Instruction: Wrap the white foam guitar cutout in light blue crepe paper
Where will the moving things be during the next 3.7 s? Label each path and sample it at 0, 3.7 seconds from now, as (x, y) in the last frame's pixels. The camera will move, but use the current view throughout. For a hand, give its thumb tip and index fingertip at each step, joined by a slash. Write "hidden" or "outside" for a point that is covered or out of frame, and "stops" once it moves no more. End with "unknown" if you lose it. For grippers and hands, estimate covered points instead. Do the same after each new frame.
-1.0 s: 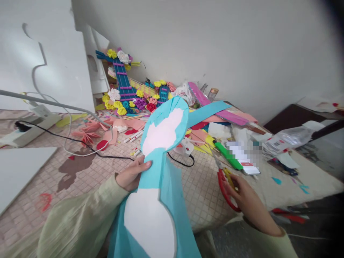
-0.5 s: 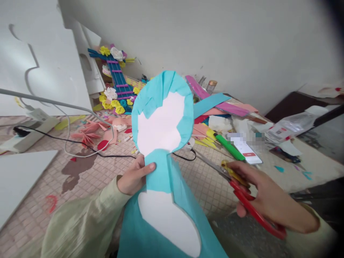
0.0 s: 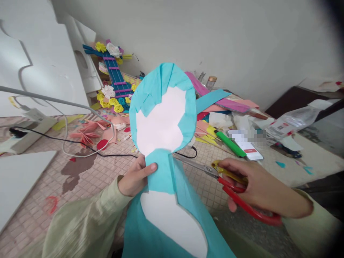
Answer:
scissors with red and yellow handles: (225, 178) (306, 171)
right hand: (223, 192)/(214, 173) (285, 183)/(295, 155)

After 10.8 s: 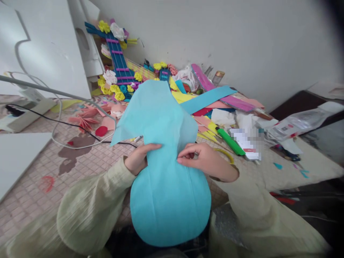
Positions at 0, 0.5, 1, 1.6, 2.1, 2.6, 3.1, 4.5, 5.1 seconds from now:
white foam guitar cutout with light blue crepe paper: (163, 158) (163, 159) (163, 160) (164, 163) (163, 163) (163, 162) (163, 163) (163, 167) (163, 167)
left hand: (163, 146)/(167, 141) (163, 147)/(168, 140) (163, 146)/(167, 142) (163, 150)/(167, 147) (163, 149)/(166, 149) (161, 148)/(165, 145) (161, 148)/(167, 147) (160, 152)/(167, 152) (158, 154)/(169, 154)
right hand: (178, 161)/(177, 162) (179, 159)/(179, 163) (179, 159)/(180, 165) (179, 166)/(181, 169) (181, 163)/(183, 171) (181, 161)/(180, 166) (182, 163)/(182, 169) (180, 173)/(180, 175) (178, 175)/(181, 178)

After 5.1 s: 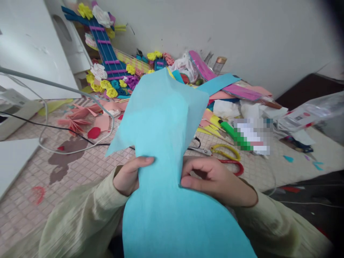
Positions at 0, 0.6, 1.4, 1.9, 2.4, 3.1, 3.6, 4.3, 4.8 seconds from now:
white foam guitar cutout with light blue crepe paper: (160, 174) (159, 175) (157, 173) (155, 170) (154, 180) stops
scissors with red and yellow handles: (220, 157) (220, 157) (220, 157) (222, 162) (260, 196) (228, 183) (228, 184) (230, 183) (232, 186)
left hand: (153, 159)/(167, 158) (152, 162)/(167, 161) (151, 162)/(163, 161) (149, 157)/(156, 156) (152, 166)/(158, 171) (145, 168)/(153, 169) (146, 167)/(155, 168) (147, 167)/(156, 169) (148, 167)/(158, 167)
right hand: (178, 184)/(182, 186) (181, 188)/(185, 196) (210, 155)/(209, 155) (226, 166)/(223, 156) (256, 197)/(241, 178) (235, 185)/(221, 178) (240, 181)/(223, 179) (242, 182)/(230, 182) (247, 191)/(231, 188)

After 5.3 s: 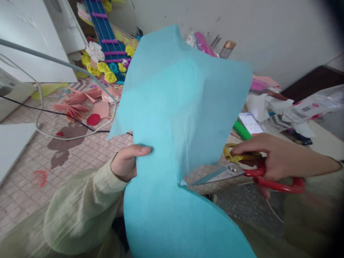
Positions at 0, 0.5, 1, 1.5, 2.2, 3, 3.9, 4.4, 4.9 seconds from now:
white foam guitar cutout with light blue crepe paper: (159, 163) (158, 153) (165, 154) (167, 155) (166, 157) (167, 162) (167, 163) (164, 158) (170, 154)
scissors with red and yellow handles: (236, 158) (235, 149) (238, 149) stops
left hand: (155, 151)/(165, 150) (153, 138)/(160, 136) (161, 141)/(167, 138) (164, 142)/(169, 136) (162, 143)/(169, 142) (164, 147)/(171, 147) (164, 149)/(173, 149) (160, 144)/(165, 144) (167, 143)/(170, 140)

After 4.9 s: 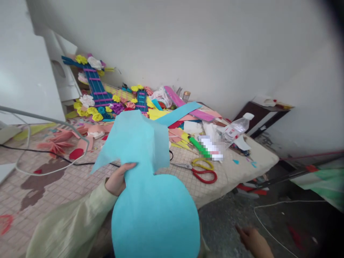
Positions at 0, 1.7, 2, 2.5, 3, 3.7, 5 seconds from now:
white foam guitar cutout with light blue crepe paper: (142, 175) (160, 163) (138, 166) (140, 158) (135, 166) (138, 174) (138, 174)
right hand: (235, 226)/(245, 248) (189, 109)/(187, 110) (165, 109)/(162, 101) (143, 144)/(141, 145) (142, 149)/(139, 150) (146, 151)/(147, 150) (144, 155)/(143, 153)

